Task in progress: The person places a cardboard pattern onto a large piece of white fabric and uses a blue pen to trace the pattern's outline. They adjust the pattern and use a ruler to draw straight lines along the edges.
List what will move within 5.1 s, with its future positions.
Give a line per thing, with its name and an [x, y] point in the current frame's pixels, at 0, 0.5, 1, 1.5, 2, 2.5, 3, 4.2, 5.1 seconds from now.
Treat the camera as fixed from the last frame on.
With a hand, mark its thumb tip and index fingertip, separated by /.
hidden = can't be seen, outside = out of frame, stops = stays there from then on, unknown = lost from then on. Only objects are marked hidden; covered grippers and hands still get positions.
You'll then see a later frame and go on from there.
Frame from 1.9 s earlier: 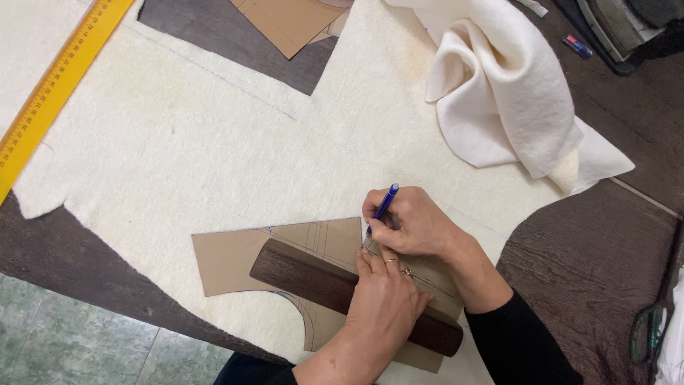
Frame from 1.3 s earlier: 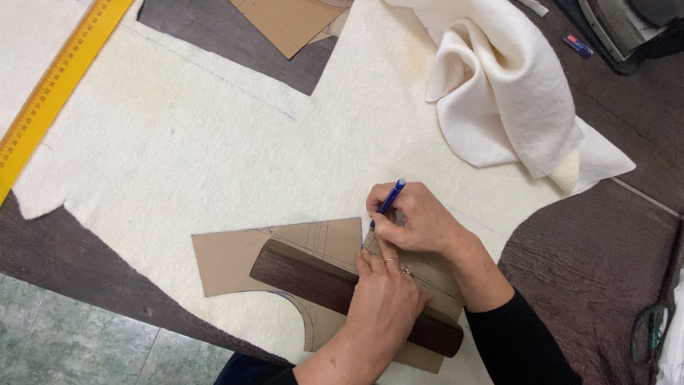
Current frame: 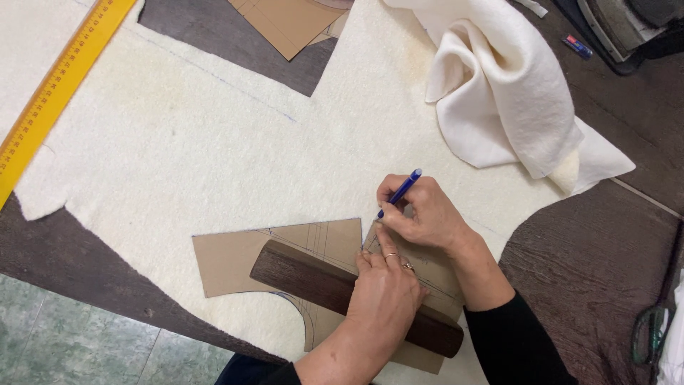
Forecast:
blue pen: [399, 194] [399, 195] [397, 197] [427, 215] [415, 211] [419, 211] [421, 213] [425, 214] [439, 231]
left hand: [421, 288]/[396, 261] [423, 286]/[396, 265] [421, 284]/[394, 257] [420, 289]/[390, 246] [417, 281]/[393, 259] [420, 282]/[393, 243] [419, 280]/[396, 235] [403, 272]/[397, 241] [424, 281]/[397, 239]
right hand: [387, 209]/[386, 211] [385, 208]/[384, 211] [386, 210]/[384, 212] [402, 218]/[399, 216] [396, 216]/[392, 217] [399, 215]/[395, 215] [401, 214]/[396, 217] [408, 218]/[400, 220] [420, 232]/[413, 229]

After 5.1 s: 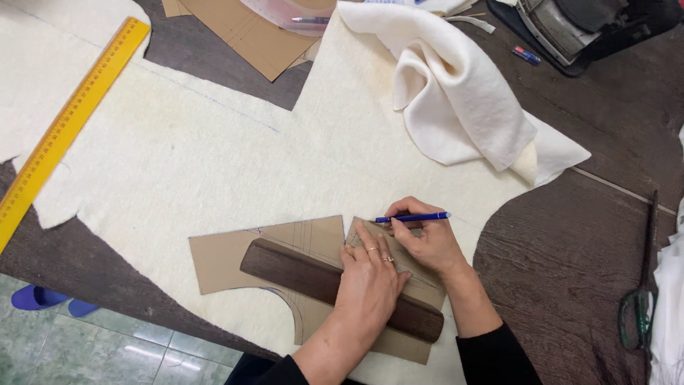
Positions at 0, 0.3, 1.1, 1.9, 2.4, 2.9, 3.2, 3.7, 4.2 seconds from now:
blue pen: [411, 218] [411, 218] [423, 220] [428, 219] [441, 224] [447, 225] [433, 222] [446, 227] [449, 227]
left hand: [407, 272]/[379, 233] [406, 273]/[381, 235] [404, 273]/[381, 235] [412, 279]/[395, 239] [415, 283]/[403, 241] [418, 284]/[404, 242] [421, 286]/[406, 242] [421, 288]/[407, 246] [422, 289]/[413, 247]
right hand: [394, 220]/[388, 218] [394, 222]/[389, 219] [406, 226]/[400, 224] [412, 224]/[408, 222] [424, 229]/[419, 227] [429, 228]/[426, 229] [417, 226]/[411, 226] [428, 230]/[425, 230] [432, 231]/[427, 231]

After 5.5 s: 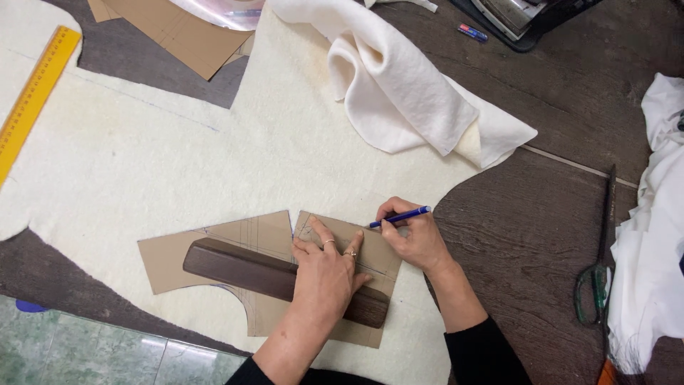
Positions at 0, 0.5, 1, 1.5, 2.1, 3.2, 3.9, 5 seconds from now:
blue pen: [400, 217] [403, 219] [413, 220] [408, 221] [418, 223] [425, 226] [433, 229] [441, 230]
left hand: [372, 277]/[362, 234] [376, 278]/[361, 233] [386, 282]/[382, 237] [388, 285]/[385, 236] [389, 286]/[385, 237] [388, 287]/[391, 236] [394, 285]/[397, 240] [396, 288]/[403, 238]
right hand: [383, 222]/[379, 223] [386, 224]/[383, 223] [395, 224]/[391, 225] [391, 224]/[387, 223] [401, 226]/[396, 227] [406, 228]/[405, 230] [413, 230]/[411, 230] [423, 231]/[419, 232]

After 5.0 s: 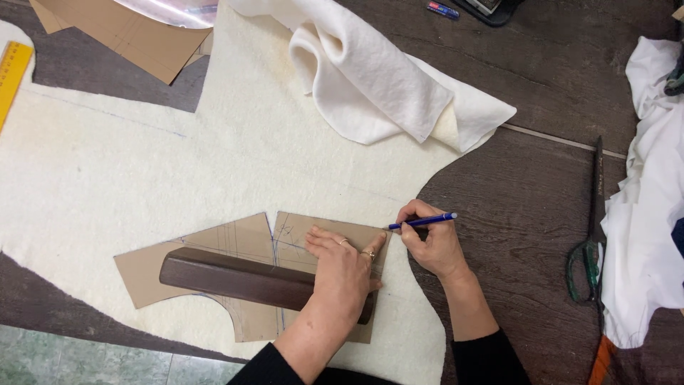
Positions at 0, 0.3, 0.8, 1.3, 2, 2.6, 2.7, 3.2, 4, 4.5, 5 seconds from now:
blue pen: [422, 221] [427, 221] [428, 222] [433, 222] [450, 242] [428, 276] [424, 275] [421, 272] [420, 273] stops
left hand: [383, 283]/[387, 232] [383, 283]/[388, 231] [382, 278]/[389, 231] [382, 278]/[390, 233] [376, 279]/[383, 237] [369, 257]/[384, 251] [360, 258]/[376, 253] [358, 266]/[387, 252] stops
right hand: [403, 224]/[400, 225] [408, 223]/[406, 225] [408, 223]/[406, 225] [414, 224]/[410, 227] [431, 232]/[426, 229] [418, 257]/[417, 248] [415, 256]/[414, 250] [412, 253]/[411, 248] [411, 255]/[409, 250] [411, 255]/[410, 250] [410, 260]/[407, 257]

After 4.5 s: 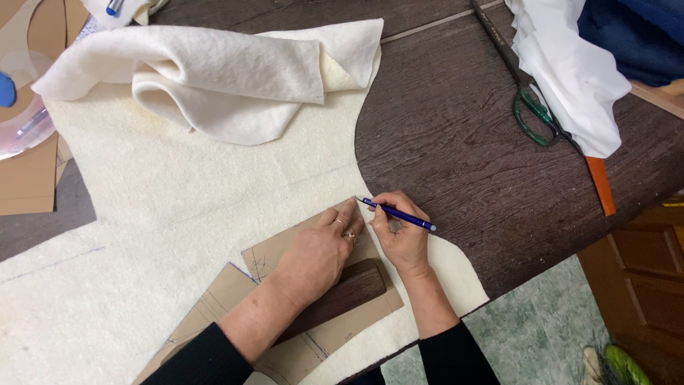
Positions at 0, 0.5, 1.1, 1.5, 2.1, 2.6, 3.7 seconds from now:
blue pen: [398, 214] [400, 217] [401, 221] [402, 220] [403, 225] [406, 234] [412, 239]
left hand: [342, 245]/[361, 219] [345, 245]/[360, 222] [348, 247]/[359, 221] [345, 249]/[359, 224] [351, 252]/[361, 222] [362, 257]/[369, 232] [347, 256]/[369, 234]
right hand: [380, 203]/[375, 200] [382, 208]/[377, 208] [383, 212]/[379, 213] [384, 212]/[381, 211] [386, 216]/[382, 213] [390, 225]/[385, 223] [396, 232]/[392, 230]

